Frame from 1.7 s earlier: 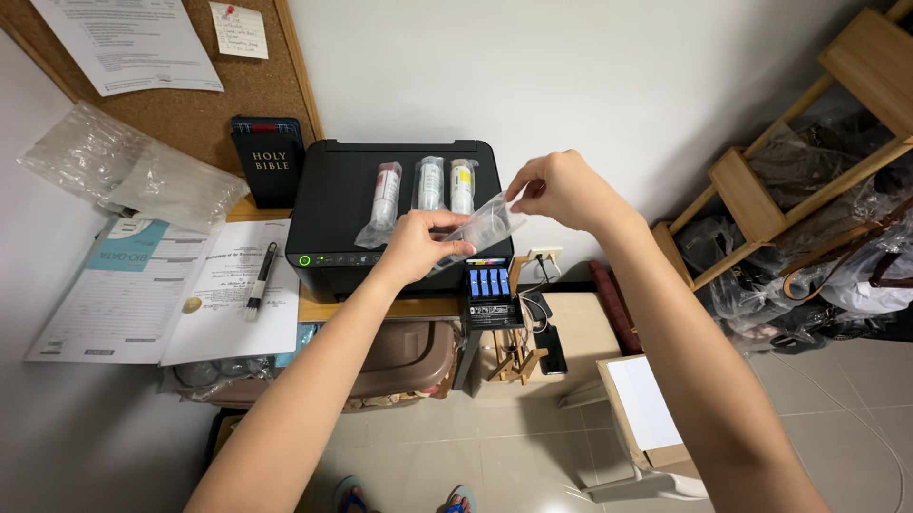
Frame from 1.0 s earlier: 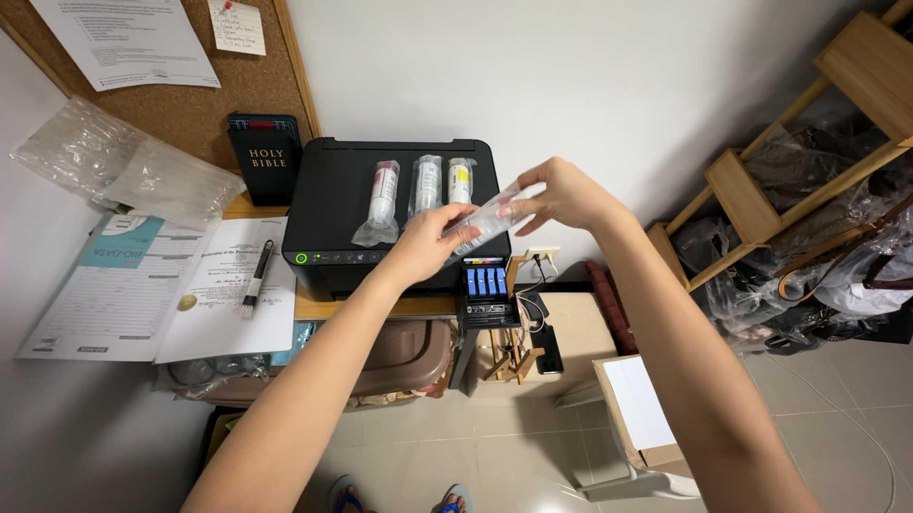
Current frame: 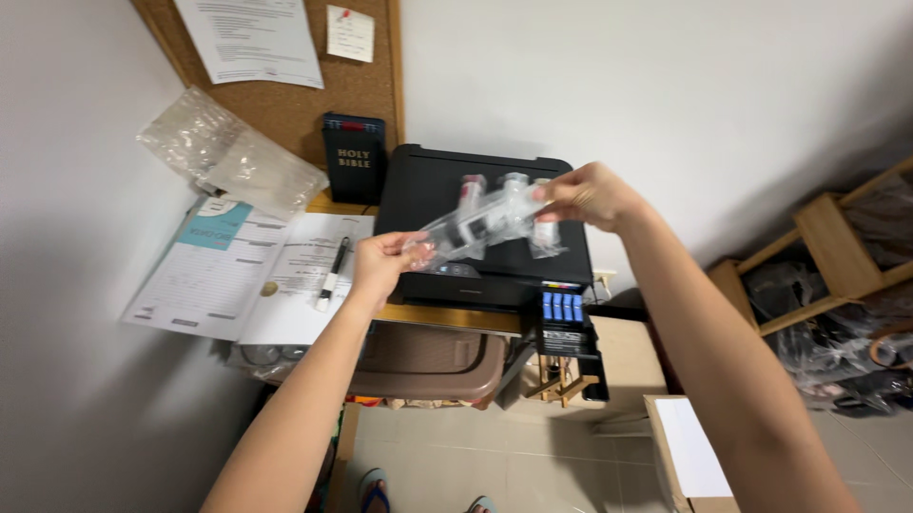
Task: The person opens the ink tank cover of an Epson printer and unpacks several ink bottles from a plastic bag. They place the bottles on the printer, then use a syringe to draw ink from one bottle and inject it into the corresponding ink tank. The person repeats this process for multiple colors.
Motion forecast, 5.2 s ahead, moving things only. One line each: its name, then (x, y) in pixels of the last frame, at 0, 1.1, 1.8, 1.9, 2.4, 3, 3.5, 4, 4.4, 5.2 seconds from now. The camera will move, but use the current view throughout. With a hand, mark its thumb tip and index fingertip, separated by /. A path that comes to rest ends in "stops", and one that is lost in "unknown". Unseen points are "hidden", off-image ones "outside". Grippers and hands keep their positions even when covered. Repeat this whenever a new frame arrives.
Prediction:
black ink bottle: (499, 217) (417, 128) (512, 103) (536, 100) (632, 107) (886, 43) (831, 103) (796, 94) (741, 84) (699, 132)
clear plastic bottle wrapper: (459, 234) (298, 220) (317, 254) stops
clear bottle cap: hidden (436, 101) (551, 67) (577, 63) (690, 98) outside outside (871, 60) (793, 24) (777, 57)
left hand: (424, 248)/(425, 235) (319, 226)/(305, 222) (485, 178)/(459, 127) (501, 176)/(472, 123) (598, 148)/(577, 86) (790, 142)/(789, 62) (849, 121)/outside (764, 139)/(751, 1) (694, 177)/(687, 136) (738, 128)/(739, 68)
right hand: (536, 189)/(539, 196) (448, 91)/(431, 83) (534, 96)/(557, 10) (562, 97)/(584, 10) (688, 100)/(676, 75) outside (836, 138)/(814, 122) (855, 84)/(847, 63) (761, 95)/outside (691, 170)/(682, 162)

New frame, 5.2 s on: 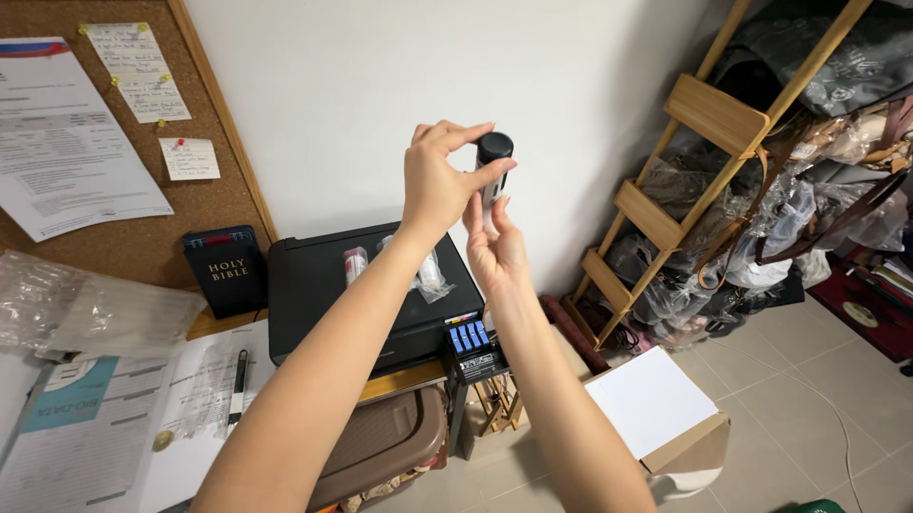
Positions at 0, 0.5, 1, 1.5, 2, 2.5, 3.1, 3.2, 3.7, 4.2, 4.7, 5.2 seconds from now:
black ink bottle: (494, 171) (486, 154) (463, 180) (449, 186) (446, 217) (453, 223) (450, 221) (442, 223) (442, 246) (439, 248) (382, 294) (380, 324)
clear bottle cap: (513, 112) (515, 123) (468, 146) (466, 216) (471, 231) (456, 194) (487, 221) (469, 239) (440, 281) (449, 222) (381, 276) (379, 307)
black ink tank cover: (479, 363) (479, 363) (479, 363) (479, 363) (479, 363) (479, 363) (479, 363) (479, 363) (479, 363) (479, 363) (474, 364) (470, 336)
left hand: (510, 165)/(491, 126) (467, 209)/(443, 183) (475, 231)/(444, 218) (442, 182)/(437, 139) (433, 225)/(420, 178) (465, 269)/(438, 251) (428, 237)/(412, 206) (431, 218)/(409, 179) (465, 222)/(436, 176) (441, 290)/(423, 253) (407, 320)/(398, 298) (404, 351)/(398, 329)
right hand: (506, 196)/(498, 193) (505, 152)/(528, 103) (469, 183)/(459, 128) (473, 223)/(470, 207) (479, 237)/(473, 219) (458, 206)/(490, 151) (487, 227)/(498, 192) (468, 245)/(465, 222) (447, 280)/(442, 268) (449, 238)/(440, 209) (477, 381)/(483, 304) (487, 344)/(495, 307)

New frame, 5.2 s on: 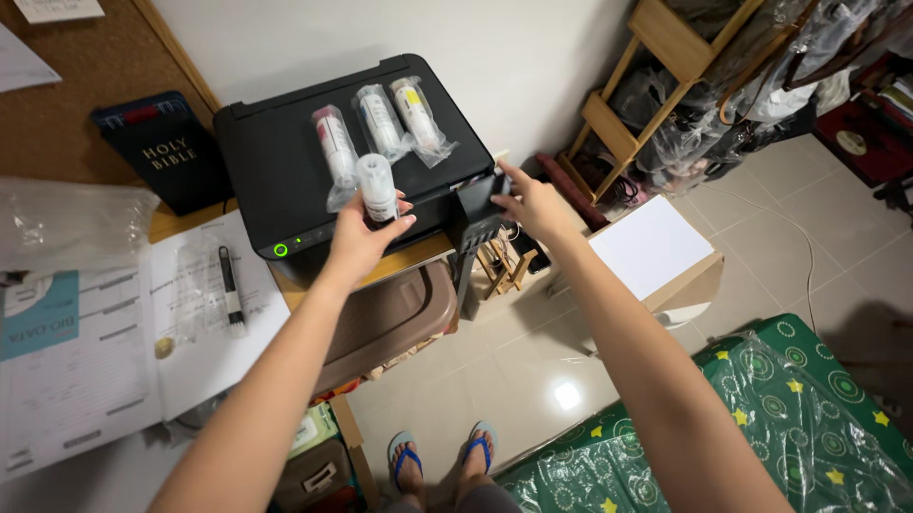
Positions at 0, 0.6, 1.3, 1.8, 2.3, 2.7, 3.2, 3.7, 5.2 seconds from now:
black ink bottle: (378, 192) (401, 198) (391, 199) (389, 209) (385, 216) (422, 199) (467, 184) (452, 176) (220, 212)
clear bottle cap: (374, 172) (396, 178) (383, 178) (382, 189) (378, 197) (427, 175) (477, 159) (463, 145) (289, 166)
black ink tank cover: (484, 197) (487, 194) (496, 231) stops
blue ink tank cap: (467, 202) (467, 202) (467, 202) (467, 202) (482, 201) (482, 229) stops
left hand: (411, 221)/(400, 197) (433, 227)/(421, 203) (426, 221)/(411, 201) (425, 230)/(410, 209) (421, 238)/(407, 216) (444, 225)/(420, 203) (489, 188)/(463, 173) (467, 186)/(448, 178) (247, 220)/(221, 197)
right hand: (497, 206)/(503, 163) (504, 211)/(501, 159) (481, 220)/(466, 188) (476, 218)/(464, 191) (492, 227)/(483, 213) (491, 181)/(477, 187) (450, 148)/(461, 150) (443, 145)/(451, 148) (304, 193)/(268, 133)

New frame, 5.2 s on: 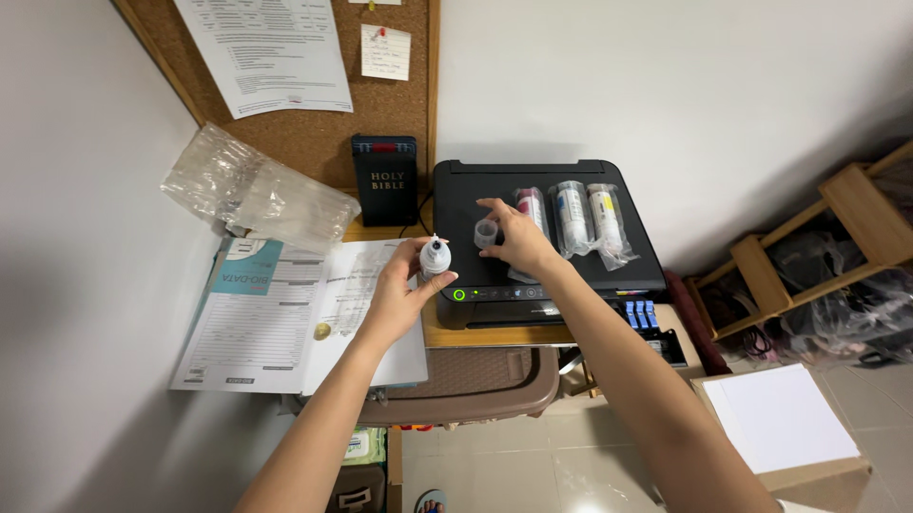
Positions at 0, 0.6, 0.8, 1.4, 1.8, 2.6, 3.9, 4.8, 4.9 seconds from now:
black ink bottle: (435, 259) (633, 271) (684, 302) (672, 328) (653, 316) (634, 313) (638, 312) stops
left hand: (454, 275)/(440, 246) (654, 299)/(645, 256) (688, 326)/(677, 272) (609, 311)/(609, 304) (595, 306)/(607, 283) (582, 301)/(591, 282) stops
right hand: (484, 257)/(481, 200) (663, 275)/(627, 268) (709, 310)/(673, 301) (706, 321)/(707, 320) (653, 300)/(680, 288) (628, 297)/(653, 263) (643, 311)/(652, 278) (665, 306)/(651, 279) (667, 316)/(648, 281)

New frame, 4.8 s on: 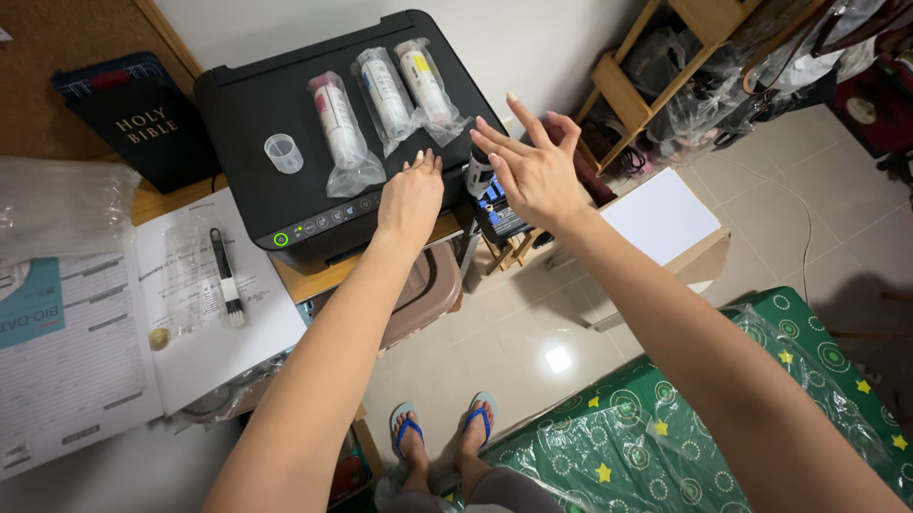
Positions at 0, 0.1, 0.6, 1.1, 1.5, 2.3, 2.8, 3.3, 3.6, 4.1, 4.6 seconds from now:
left hand: (429, 180)/(433, 158) (429, 179)/(435, 158) (431, 181)/(474, 136) (433, 181)/(475, 131) (433, 182)/(474, 133) (431, 188)/(473, 137) stops
right hand: (496, 156)/(475, 131) (504, 166)/(475, 135) (530, 177)/(477, 141) (533, 173)/(490, 108) (532, 175)/(489, 112) (552, 168)/(490, 144) (527, 171)/(489, 146) (534, 173)/(486, 147) (537, 172)/(485, 148) unknown

